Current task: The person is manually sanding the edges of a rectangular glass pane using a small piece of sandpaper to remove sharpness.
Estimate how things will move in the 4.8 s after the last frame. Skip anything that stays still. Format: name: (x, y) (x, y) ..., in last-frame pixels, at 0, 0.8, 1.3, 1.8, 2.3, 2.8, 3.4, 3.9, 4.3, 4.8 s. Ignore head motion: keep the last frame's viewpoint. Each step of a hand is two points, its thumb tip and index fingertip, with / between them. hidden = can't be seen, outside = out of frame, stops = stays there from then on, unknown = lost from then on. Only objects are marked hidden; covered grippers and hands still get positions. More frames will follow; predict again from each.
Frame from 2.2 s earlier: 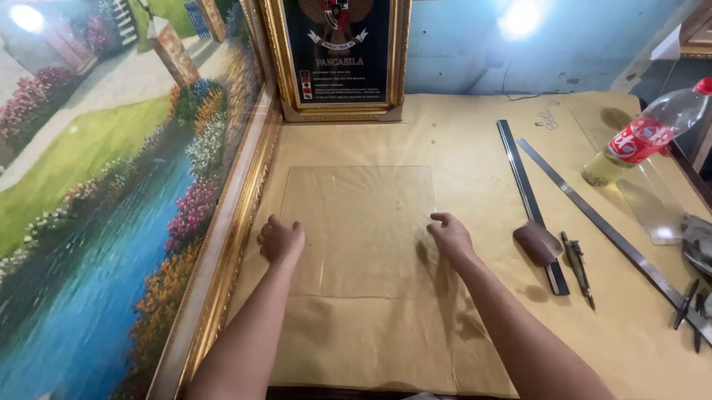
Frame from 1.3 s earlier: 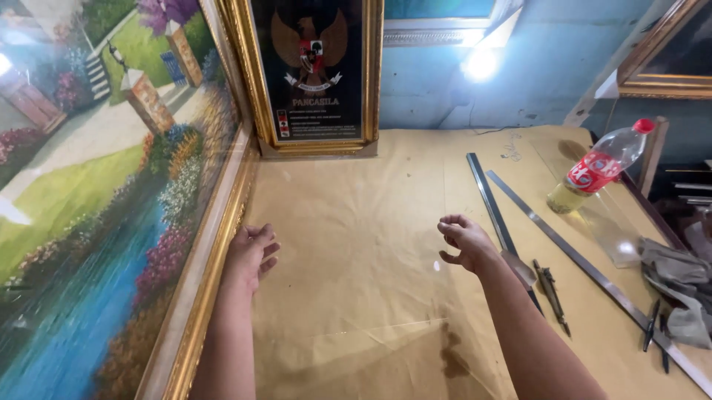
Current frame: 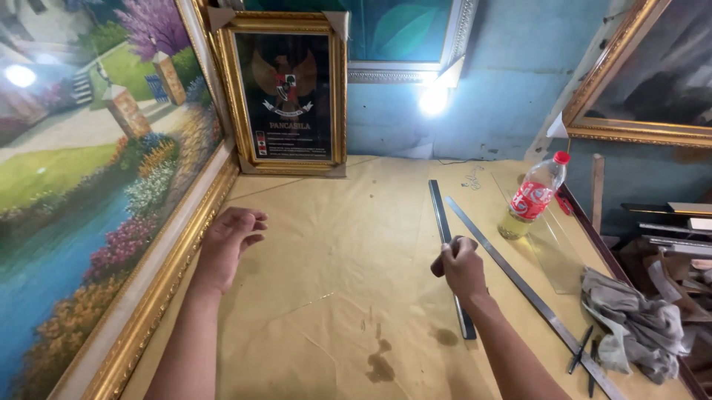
rectangular clear glass pane: (339, 239) (317, 230) (315, 229) (313, 232) (318, 236) (321, 239) (299, 247) (296, 251) (299, 243) (307, 244)
small brown sandpaper piece: (442, 264) (331, 137) (322, 145) (319, 139) (294, 138) (287, 138) (294, 157) (341, 160) (354, 154) (387, 146)
left hand: (254, 216)/(257, 216) (264, 178)/(278, 171) (274, 192)/(287, 168) (275, 185)/(284, 165) (281, 187)/(290, 168) (283, 186)/(291, 168) (248, 207)/(254, 185) (233, 226)/(245, 207) stops
right hand: (445, 245)/(449, 250) (336, 172)/(312, 141) (323, 179)/(303, 139) (326, 179)/(302, 132) (300, 180)/(270, 143) (291, 173)/(264, 141) (296, 196)/(266, 161) (354, 198)/(323, 154) (368, 192)/(338, 145) (395, 184)/(374, 137)

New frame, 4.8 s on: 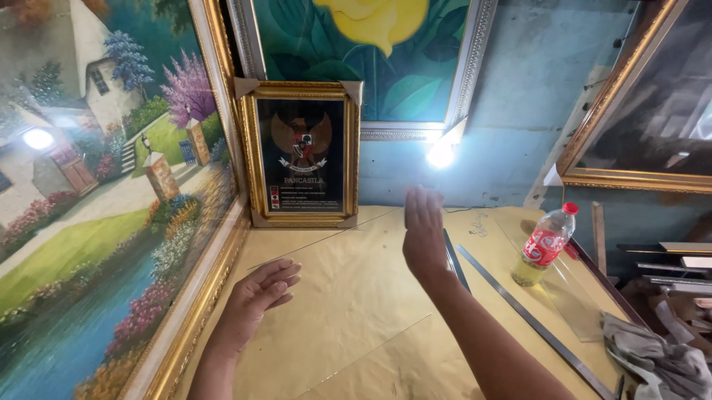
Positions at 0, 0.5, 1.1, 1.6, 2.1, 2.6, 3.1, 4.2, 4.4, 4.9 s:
rectangular clear glass pane: (354, 300) (349, 293) (348, 291) (351, 292) (361, 292) (371, 293) (377, 294) (375, 292) (375, 292) (365, 297)
small brown sandpaper piece: (423, 200) (398, 201) (401, 196) (413, 193) (389, 201) (341, 209) (332, 210) (333, 215) (332, 215) (361, 215)
left hand: (283, 284)/(292, 263) (282, 282)/(289, 260) (280, 284)/(287, 261) (283, 280)/(290, 259) (316, 256)/(322, 241) (329, 249)/(331, 233) (333, 254)/(333, 231) (332, 266)/(327, 233) (330, 264)/(324, 231) (300, 270)/(309, 254)
right hand: (432, 235)/(410, 192) (408, 235)/(378, 204) (406, 227)/(382, 199) (426, 229)/(394, 193) (399, 237)/(374, 192) (351, 247)/(319, 219) (328, 256)/(305, 223) (337, 254)/(308, 228) (333, 253)/(307, 222) (387, 258)/(338, 216)

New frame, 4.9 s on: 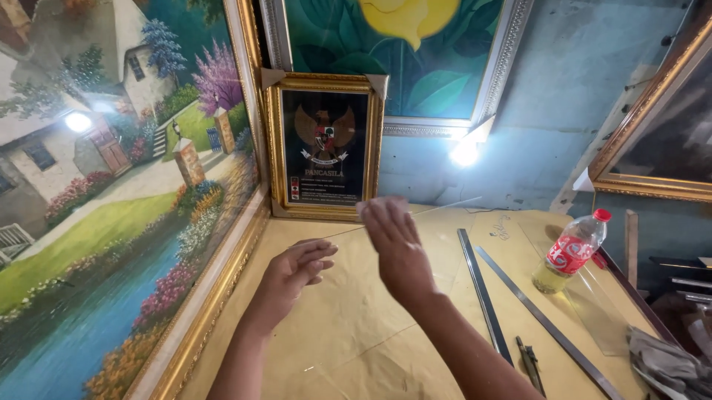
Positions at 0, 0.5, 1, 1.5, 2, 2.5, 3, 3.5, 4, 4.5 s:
rectangular clear glass pane: (384, 291) (377, 289) (373, 281) (373, 280) (375, 283) (361, 294) (370, 291) (363, 291) (371, 287) (375, 280)
small brown sandpaper piece: (384, 209) (403, 204) (424, 194) (455, 185) (453, 189) (278, 230) (301, 229) (389, 203) (420, 198) (464, 187)
left hand: (321, 260)/(330, 245) (313, 266)/(320, 249) (310, 263)/(317, 245) (309, 262)/(315, 243) (309, 261)/(318, 243) (297, 267)/(302, 249) (304, 264)/(310, 244) (312, 265)/(320, 243) stops
right hand: (408, 253)/(360, 208) (425, 245)/(381, 204) (433, 226)/(405, 199) (465, 218)/(436, 187) (461, 213)/(434, 197) (284, 271)/(255, 261) (291, 277)/(278, 261) (388, 241)/(370, 203) (419, 227)/(399, 193) (464, 226)/(442, 180)

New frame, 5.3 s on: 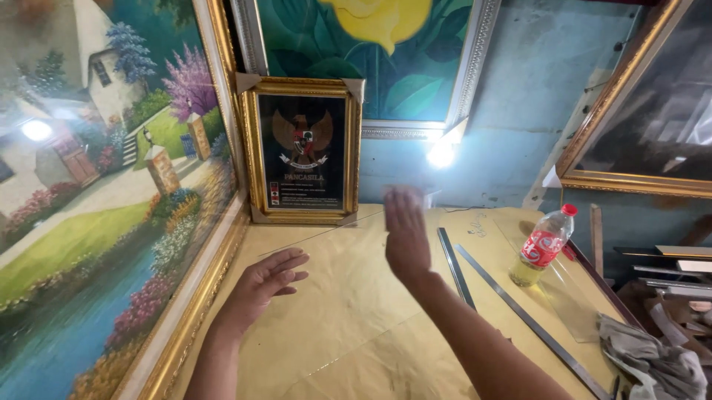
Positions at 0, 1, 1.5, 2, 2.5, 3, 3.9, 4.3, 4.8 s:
rectangular clear glass pane: (356, 291) (353, 307) (355, 303) (362, 293) (360, 285) (359, 288) (349, 299) (353, 300) (355, 294)
small brown sandpaper piece: (404, 199) (290, 238) (299, 232) (399, 207) (438, 197) (421, 199) (263, 241) (270, 236) (436, 203)
right hand: (410, 239)/(387, 194) (288, 285)/(261, 253) (297, 277)/(269, 250) (401, 241)/(378, 204) (450, 241)/(422, 195) (436, 233)/(407, 201) (274, 281)/(244, 265) (274, 278)/(245, 257) (444, 233)/(422, 201)

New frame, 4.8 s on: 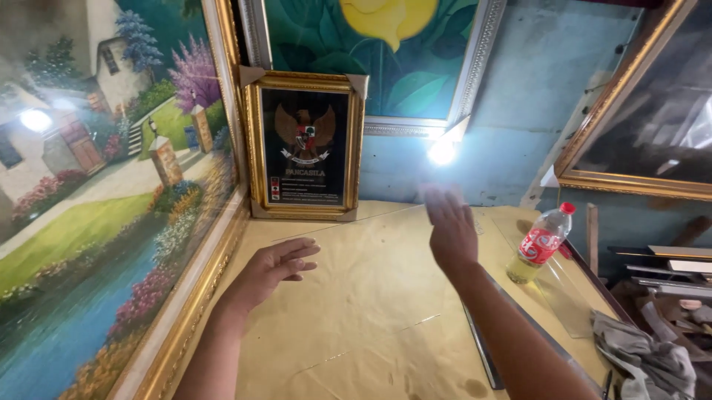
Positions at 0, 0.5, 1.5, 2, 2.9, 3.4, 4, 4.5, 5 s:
rectangular clear glass pane: (362, 283) (364, 277) (360, 288) (370, 285) (388, 285) (399, 278) (392, 236) (328, 269) (310, 287)
small brown sandpaper piece: (441, 196) (441, 193) (359, 208) (434, 202) (514, 219) (520, 239) (448, 149) (335, 188) (296, 203)
left hand: (304, 262)/(312, 240) (305, 262)/(316, 240) (306, 261)/(311, 238) (324, 228)/(306, 203) (425, 235)/(391, 233) (437, 222)/(439, 225) (362, 207)/(362, 200) (307, 239)/(309, 219) (282, 265)/(290, 241)
right hand: (448, 225)/(427, 193) (457, 234)/(425, 189) (368, 244)/(344, 216) (433, 235)/(413, 208) (510, 246)/(505, 212) (526, 262)/(524, 225) (453, 185)/(440, 139) (346, 231)/(316, 197) (303, 248)/(274, 215)

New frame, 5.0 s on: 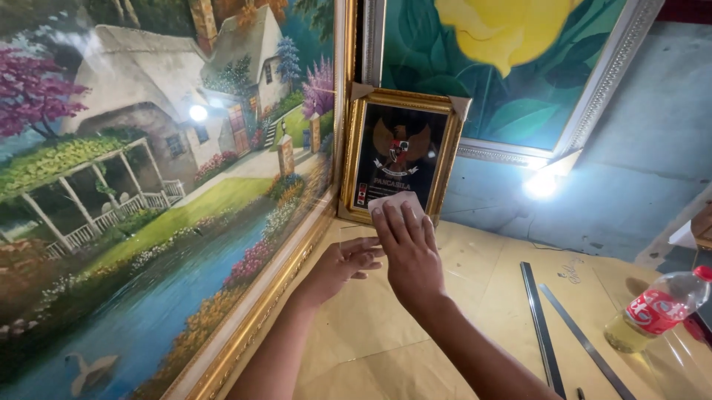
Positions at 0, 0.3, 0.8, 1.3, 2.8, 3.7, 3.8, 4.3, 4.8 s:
rectangular clear glass pane: (395, 283) (392, 287) (366, 281) (390, 281) (421, 269) (420, 274) (420, 277) (420, 278) (414, 275)
small brown sandpaper piece: (395, 206) (353, 215) (383, 202) (376, 199) (492, 192) (481, 194) (507, 195) (488, 200) (412, 197)
left hand: (374, 257)/(384, 238) (374, 254)/(380, 239) (364, 249)/(376, 236) (369, 244)/(382, 232) (377, 245)/(391, 230) stops
right hand: (393, 247)/(374, 212) (352, 259)/(335, 227) (379, 240)/(365, 207) (371, 238)/(353, 205) (502, 236)/(478, 188) (488, 234)/(468, 196) (518, 234)/(497, 194) (494, 239)/(477, 200) (410, 233)/(400, 203)

